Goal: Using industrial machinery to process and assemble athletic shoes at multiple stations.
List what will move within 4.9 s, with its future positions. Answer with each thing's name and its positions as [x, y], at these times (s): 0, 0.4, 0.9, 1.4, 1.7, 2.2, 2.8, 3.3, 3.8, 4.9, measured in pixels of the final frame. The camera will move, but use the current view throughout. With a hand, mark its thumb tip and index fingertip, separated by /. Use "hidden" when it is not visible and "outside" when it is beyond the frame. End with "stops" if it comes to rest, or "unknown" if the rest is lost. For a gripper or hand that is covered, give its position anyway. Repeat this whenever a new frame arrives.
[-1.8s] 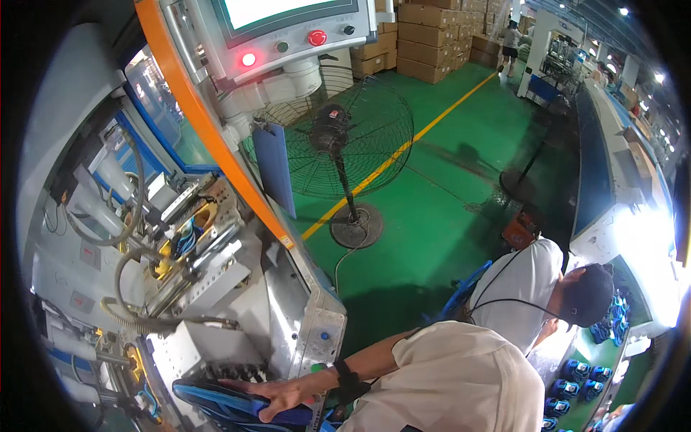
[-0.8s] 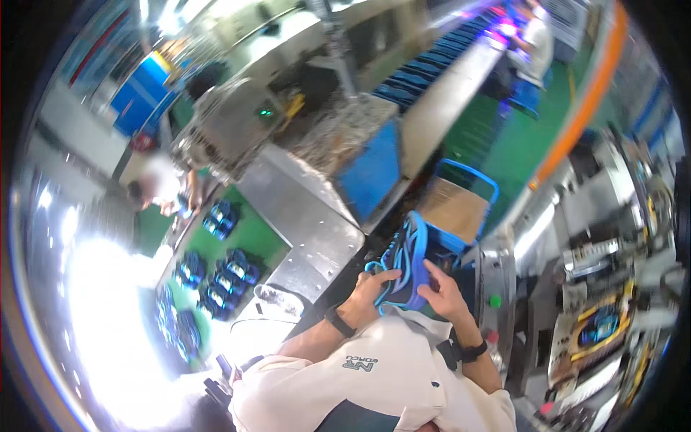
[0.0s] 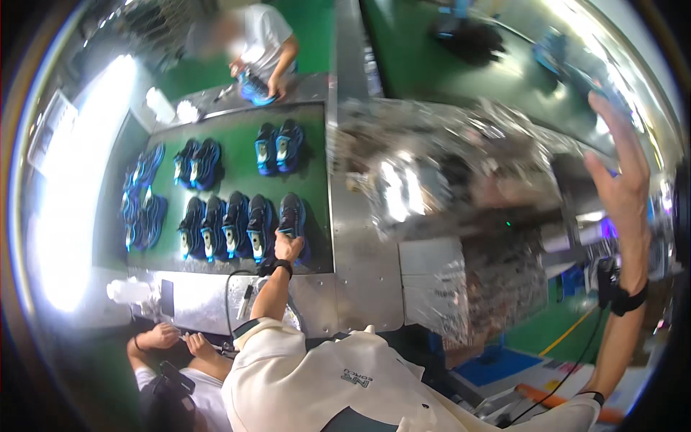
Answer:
black and blue sneaker: [578, 78] [446, 24] [547, 34] [568, 312] [534, 392] outside outside outside outside outside
black and blue sneaker: hidden hidden hidden outside outside outside outside outside [521, 375] [478, 383]
left hand: [300, 239]/[283, 231] [301, 245]/[281, 233] [306, 228]/[285, 221] [527, 259]/[535, 283] [530, 388]/[532, 390] outside outside [509, 422]/[508, 416] [515, 367]/[518, 359] [453, 373]/[471, 369]
right hand: [603, 152]/[598, 102] [461, 30]/[442, 15] [551, 11]/[566, 11] [620, 291]/[614, 287] outside/[536, 418] outside outside outside outside [455, 386]/[459, 385]

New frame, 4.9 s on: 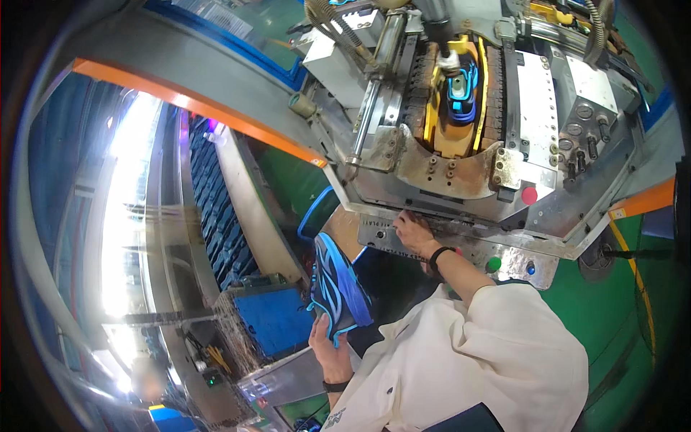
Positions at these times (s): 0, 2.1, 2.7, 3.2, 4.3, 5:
black and blue sneaker: [338, 286] [326, 400] [335, 405] stops
black and blue sneaker: hidden [176, 392] [150, 389] [206, 316] [594, 174] [464, 108]
mint and dark grey sneaker: hidden hidden hidden [213, 332] [458, 81] [289, 202]
left hand: [339, 326]/[326, 312] [332, 395]/[336, 401] [287, 387]/[288, 382] [225, 343]/[217, 313] [462, 95]/[453, 93] [288, 246]/[296, 237]
right hand: [399, 231]/[398, 224] [176, 388]/[172, 388] [151, 392]/[130, 388] [198, 340]/[170, 294] [610, 203]/[627, 187] [459, 76]/[466, 69]

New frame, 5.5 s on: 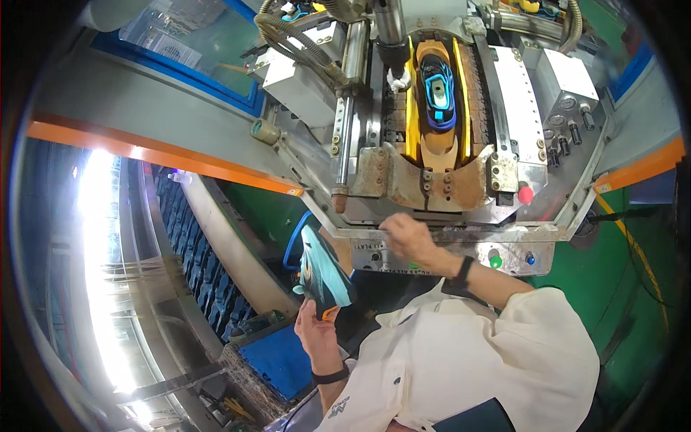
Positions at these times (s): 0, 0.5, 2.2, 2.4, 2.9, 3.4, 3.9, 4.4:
mint and dark grey sneaker: [323, 272] [343, 294] outside outside outside hidden hidden hidden
black and blue sneaker: hidden hidden [184, 422] [184, 422] [190, 429] [183, 419] [195, 427] [356, 316]
left hand: [308, 304]/[313, 291] [325, 323]/[326, 315] outside outside [345, 416]/[344, 414] [297, 409]/[298, 401] [230, 422]/[226, 400] [349, 352]/[350, 311]
right hand: [391, 236]/[387, 226] [391, 251]/[388, 243] [157, 396]/[151, 397] [165, 409]/[157, 405] [186, 423]/[175, 417] [183, 411]/[170, 406] [171, 394]/[161, 409] [422, 359]/[410, 285]

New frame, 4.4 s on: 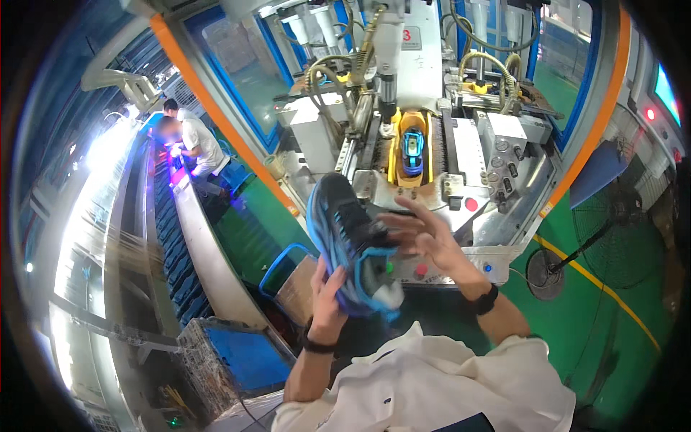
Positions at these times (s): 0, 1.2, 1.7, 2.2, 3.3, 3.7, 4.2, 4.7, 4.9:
black and blue sneaker: [351, 246] [486, 133] [414, 162] [412, 141] [412, 141] [412, 141] [412, 141] hidden hidden
black and blue sneaker: [412, 150] [414, 155] [313, 220] [314, 257] [324, 294] [317, 299] [332, 302] [324, 393] [324, 427]
left hand: [344, 270]/[346, 245] [399, 167]/[401, 169] [295, 252]/[298, 251] [296, 287]/[301, 285] [313, 325]/[316, 322] [308, 329]/[309, 326] [323, 336]/[324, 333] [337, 406]/[338, 402] outside/[337, 430]
right hand: [408, 249]/[395, 205] [494, 128]/[504, 119] [415, 138]/[420, 133] [377, 237]/[374, 225] [370, 271]/[366, 265] [397, 99]/[413, 86] [385, 36]/[397, 21] [340, 136]/[332, 116] [311, 117]/[302, 103]

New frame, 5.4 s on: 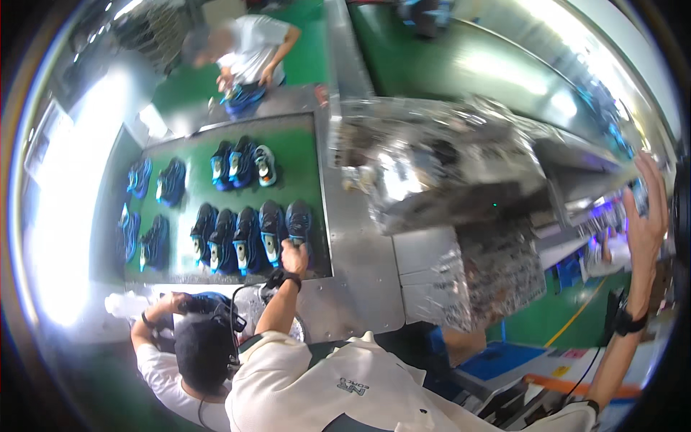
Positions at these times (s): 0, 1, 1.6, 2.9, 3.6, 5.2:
black and blue sneaker: hidden [452, 16] [613, 351] outside outside outside
left hand: [303, 246]/[286, 240] [305, 243]/[287, 234] [531, 308]/[545, 339] outside [529, 420]/[530, 413] [493, 413]/[491, 408]
right hand: [640, 198]/[644, 167] [488, 16]/[497, 7] [644, 289]/[642, 274] unknown

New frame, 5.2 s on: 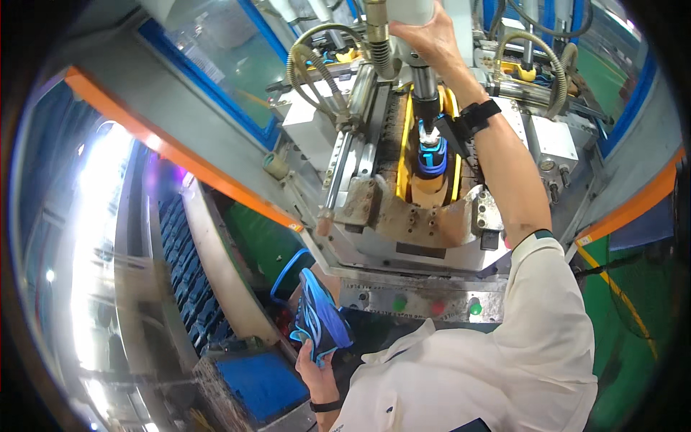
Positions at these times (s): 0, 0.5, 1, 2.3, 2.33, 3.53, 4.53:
black and blue sneaker: hidden hidden hidden hidden hidden [455, 171] [409, 198]
black and blue sneaker: [321, 319] [305, 421] outside hidden hidden hidden hidden
black and blue sneaker: hidden hidden hidden [141, 427] [136, 424] [445, 253] [492, 143]
left hand: [306, 343]/[310, 336] [334, 407]/[332, 402] outside outside outside/[313, 430] [415, 275]/[403, 241] [380, 221]/[386, 217]

